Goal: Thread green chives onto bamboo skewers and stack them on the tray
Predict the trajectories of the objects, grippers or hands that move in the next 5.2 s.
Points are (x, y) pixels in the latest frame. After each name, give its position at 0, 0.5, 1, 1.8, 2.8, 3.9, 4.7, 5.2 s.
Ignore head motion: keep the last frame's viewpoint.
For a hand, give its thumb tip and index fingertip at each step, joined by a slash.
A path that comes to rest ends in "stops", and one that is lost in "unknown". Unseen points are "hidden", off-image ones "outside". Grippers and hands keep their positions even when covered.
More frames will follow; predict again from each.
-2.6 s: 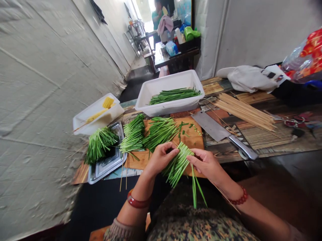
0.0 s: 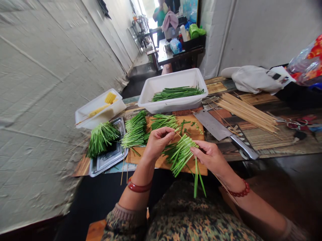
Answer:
bamboo skewer of green chives: (182, 153) (181, 155) (179, 155) (173, 149) (136, 172) (155, 167) (143, 173) (143, 173)
steel cleaver: (222, 131) (222, 131) (222, 131) (222, 131) (222, 131) (222, 131) (218, 128) (229, 130)
left hand: (177, 134)/(176, 135) (178, 135)/(176, 138) (179, 139)/(175, 144) (180, 138)/(173, 140) (172, 142)/(179, 142) (168, 148)/(170, 145) (163, 153)/(165, 146) (166, 153)/(165, 145)
right hand: (190, 148)/(183, 145) (190, 149)/(183, 149) (187, 148)/(180, 147) (185, 148)/(185, 152) (192, 151)/(197, 159) (196, 145)/(197, 139) (230, 140)/(229, 131) (238, 150)/(240, 141)

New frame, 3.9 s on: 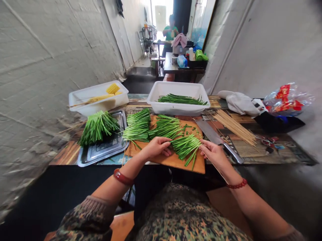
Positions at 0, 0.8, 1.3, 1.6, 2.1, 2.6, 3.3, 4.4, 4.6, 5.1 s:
bamboo skewer of green chives: (187, 146) (175, 150) (175, 150) (175, 150) (175, 150) (175, 150) (175, 150) (209, 130) (205, 131) (201, 131)
steel cleaver: (216, 138) (214, 136) (226, 136) (203, 164) (186, 163) (184, 161) (232, 143) (213, 141) (210, 140) (207, 140)
left hand: (175, 144)/(174, 142) (167, 149)/(169, 142) (169, 149)/(169, 142) (167, 146)/(169, 148) (166, 147)/(169, 148) (166, 148)/(168, 151) (163, 147)/(166, 146) (195, 148)/(198, 140) stops
right hand: (199, 145)/(198, 141) (223, 147)/(223, 139) (233, 152)/(234, 146) (210, 179)/(209, 166) (196, 182)/(190, 166) (193, 182)/(186, 165) (236, 159)/(231, 155) (230, 154)/(219, 142) (227, 151)/(215, 140) (223, 149)/(212, 140)

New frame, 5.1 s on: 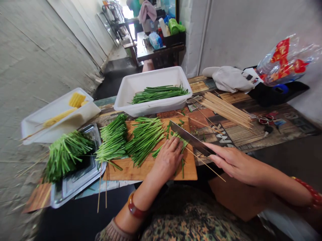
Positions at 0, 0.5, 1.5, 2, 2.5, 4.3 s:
bamboo skewer of green chives: (177, 143) (178, 142) (174, 151) (176, 155) (141, 179) outside
steel cleaver: (193, 142) (189, 137) (205, 127) (207, 132) stops
left hand: (182, 155)/(184, 145) (182, 155)/(185, 144) (172, 145)/(168, 142) (174, 150)/(170, 147) (138, 178)/(145, 174) outside
right hand: (210, 156)/(197, 144) (203, 149)/(194, 145) (220, 145)/(215, 135) (207, 155)/(201, 148) (169, 167)/(166, 169) outside

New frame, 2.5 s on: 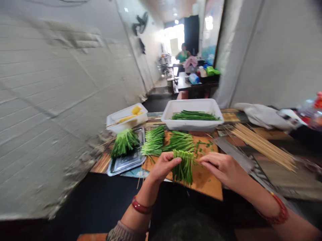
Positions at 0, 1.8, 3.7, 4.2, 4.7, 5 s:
bamboo skewer of green chives: (183, 165) (107, 143) (125, 142) stops
left hand: (183, 161)/(185, 164) (94, 149)/(100, 145) (135, 151)/(133, 140) (128, 155)/(129, 147) (140, 151)/(142, 152) (147, 160)/(144, 165)
right hand: (205, 164)/(201, 167) (107, 169)/(102, 165) unknown

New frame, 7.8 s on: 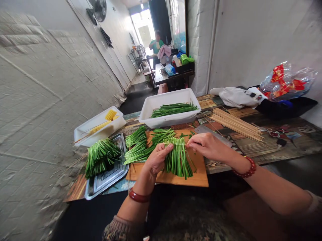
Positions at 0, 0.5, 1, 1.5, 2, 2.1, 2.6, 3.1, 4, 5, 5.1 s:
bamboo skewer of green chives: (178, 156) (181, 157) (188, 163) (197, 170) (198, 155) (200, 152) (188, 159) (189, 156) (185, 161) (184, 164) (184, 164)
left hand: (176, 146)/(177, 151) (177, 145)/(176, 152) (185, 150)/(184, 160) (190, 158)/(195, 158) (173, 150)/(175, 147) (172, 150)/(174, 149) (173, 144)/(172, 145) (179, 140)/(178, 141) (178, 142)/(177, 143) (184, 147)/(183, 148) (184, 147)/(184, 149)
right hand: (189, 144)/(189, 150) (193, 146)/(194, 153) (199, 153)/(200, 158) (206, 162)/(206, 165) (207, 153)/(212, 160) (209, 152)/(216, 160) (196, 154)/(203, 164) (197, 152)/(200, 161) (194, 156)/(201, 167) stops

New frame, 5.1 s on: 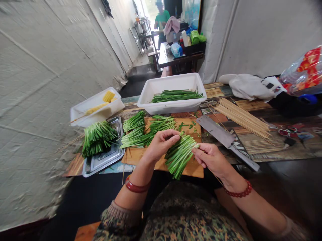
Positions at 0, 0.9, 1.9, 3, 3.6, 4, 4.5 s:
bamboo skewer of green chives: (180, 155) (187, 154) (182, 151) stops
single green chive stalk: hidden (175, 130) (170, 139) (170, 138) (170, 138) (170, 140) (169, 141)
left hand: (182, 137)/(181, 140) (175, 135)/(176, 137) (178, 133)/(176, 134) (177, 133)/(175, 135) (177, 133)/(175, 135) (178, 134)/(176, 134) (179, 134)/(176, 135)
right hand: (191, 148)/(198, 160) (198, 151)/(202, 161) (190, 148)/(197, 158) stops

